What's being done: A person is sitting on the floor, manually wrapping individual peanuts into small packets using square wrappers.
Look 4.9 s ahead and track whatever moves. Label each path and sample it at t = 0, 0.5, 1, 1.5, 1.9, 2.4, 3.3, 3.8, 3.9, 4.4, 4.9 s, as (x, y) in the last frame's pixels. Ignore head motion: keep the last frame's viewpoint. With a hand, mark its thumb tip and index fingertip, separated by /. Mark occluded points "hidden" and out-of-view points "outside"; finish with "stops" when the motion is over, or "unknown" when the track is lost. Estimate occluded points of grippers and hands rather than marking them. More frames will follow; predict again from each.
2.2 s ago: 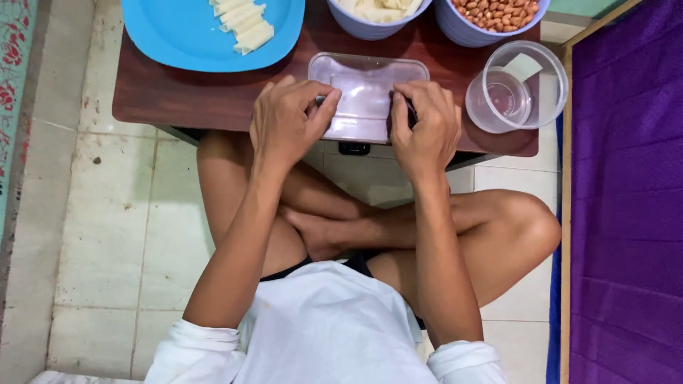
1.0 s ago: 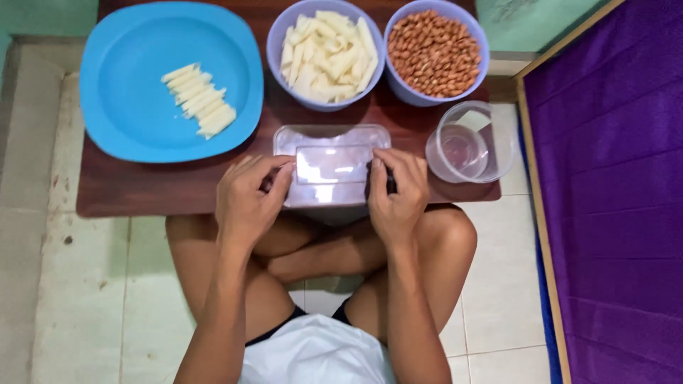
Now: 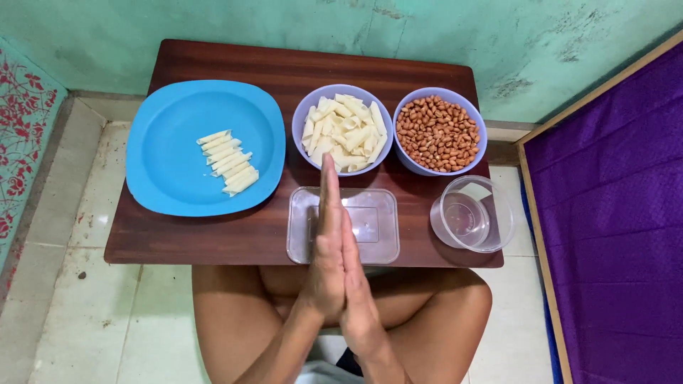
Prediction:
small curled pale wrapper: hidden hidden hidden (359, 210) (371, 210) (316, 145) (321, 143) stops
thin cream square wrapper: hidden hidden hidden hidden hidden hidden (370, 201) (349, 222) (345, 221) (344, 225) (347, 216)
left hand: (344, 227)/(339, 182) (352, 244)/(325, 172) (355, 124)/(348, 121) (354, 206)/(345, 209) (358, 212)/(362, 208) (322, 155)/(318, 140) (366, 215)/(369, 194) (341, 215)/(356, 210) (354, 223)/(353, 212) (337, 213)/(346, 205) (332, 215)/(339, 210)
right hand: (351, 267)/(344, 214) (361, 238)/(351, 185) (389, 211)/(388, 180) (359, 218)/(358, 203) (387, 207)/(384, 200) (385, 204)/(383, 187) (382, 204)/(381, 193) (361, 223)/(357, 215) (362, 223)/(359, 214) (354, 219)/(353, 211) (360, 224)/(353, 211)

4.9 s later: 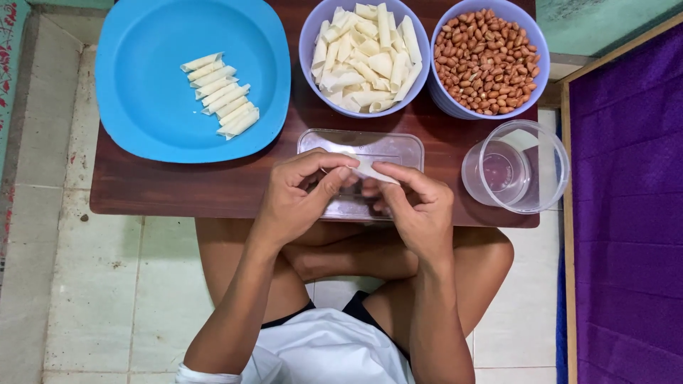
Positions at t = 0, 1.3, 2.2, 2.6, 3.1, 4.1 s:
thin cream square wrapper: (368, 172) (364, 188) (367, 188) (361, 181) (360, 182) (363, 186)
left hand: (351, 171)/(359, 165) (353, 177)/(364, 169) (357, 181)/(366, 173) (347, 183)/(359, 159) (350, 188)/(365, 172) (355, 184)/(364, 183)

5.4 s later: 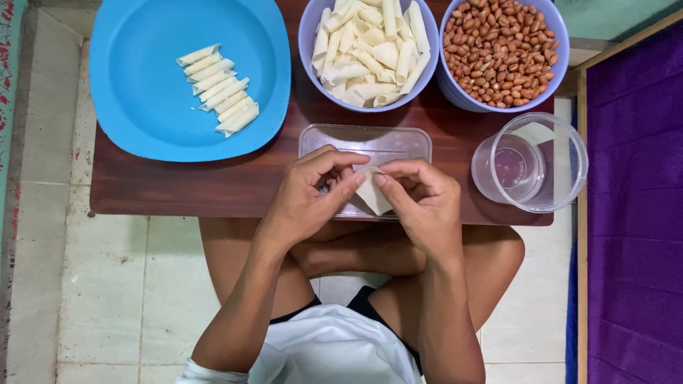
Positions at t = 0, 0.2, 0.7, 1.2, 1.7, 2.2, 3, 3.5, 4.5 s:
thin cream square wrapper: (371, 190) (366, 185) (359, 184) (359, 191) (357, 189) (362, 183) (367, 178) (367, 177) (369, 186)
left hand: (364, 178)/(368, 162) (358, 169)/(363, 161) (354, 165)/(366, 162) (361, 173)/(377, 165) (365, 183)/(367, 175) (362, 183)/(365, 171) (357, 175)/(365, 163) (362, 181)/(368, 167) (359, 173)/(368, 164)

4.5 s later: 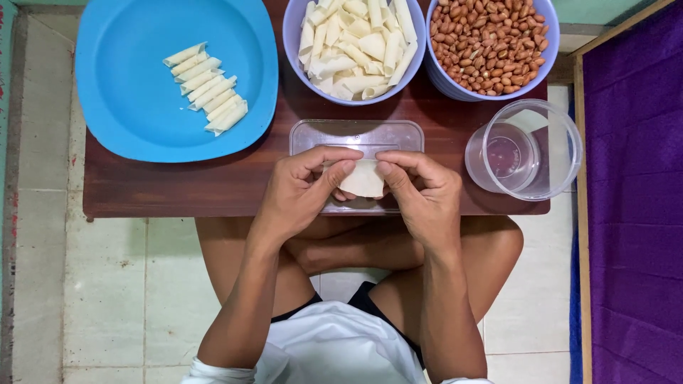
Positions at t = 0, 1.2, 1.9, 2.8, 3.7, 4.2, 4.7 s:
right hand: (382, 163)/(381, 157) (380, 165)/(378, 163) (392, 156)/(378, 161) (379, 171)/(394, 138) (370, 173)/(369, 167) (368, 174)/(370, 165) (367, 171)/(370, 161)

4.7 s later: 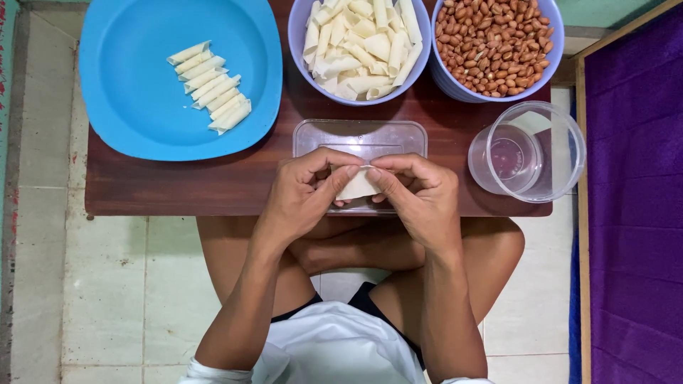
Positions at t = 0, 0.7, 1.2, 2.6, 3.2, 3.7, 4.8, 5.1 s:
thin cream square wrapper: (360, 183) (354, 183) (354, 183) (360, 172) (369, 169) (374, 182) (360, 195) (361, 195)
left hand: (353, 170)/(361, 163) (357, 172)/(361, 167) (355, 168)/(360, 169) (355, 163)/(368, 164) (353, 165)/(369, 163) (356, 176)/(364, 149) (360, 172)/(363, 170) (356, 169)/(357, 177)
right hand: (371, 172)/(373, 161) (374, 174)/(373, 156) (372, 171)/(372, 164) (385, 168)/(403, 129) (382, 170)/(408, 129) (402, 164)/(409, 129) (373, 183)/(394, 127) (373, 179)/(390, 130)

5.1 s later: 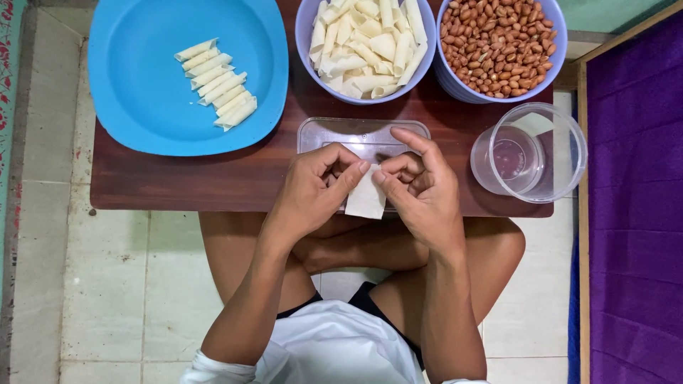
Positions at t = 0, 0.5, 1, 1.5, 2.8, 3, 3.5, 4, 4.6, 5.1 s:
left hand: (362, 166)/(363, 175) (362, 164)/(361, 176) (366, 171)/(368, 169) (360, 166)/(361, 167) (364, 167)/(369, 173) (362, 165)/(365, 174) (365, 169)/(365, 175) (369, 167)/(363, 172) (369, 167)/(364, 177) (375, 178)/(367, 185)
right hand: (379, 177)/(396, 129) (396, 165)/(406, 123) (380, 174)/(401, 129) (387, 170)/(402, 123) (374, 178)/(408, 124) (375, 178)/(405, 126) (374, 176)/(405, 123) (376, 174)/(408, 123) (377, 173)/(408, 124) (385, 169)/(413, 128)

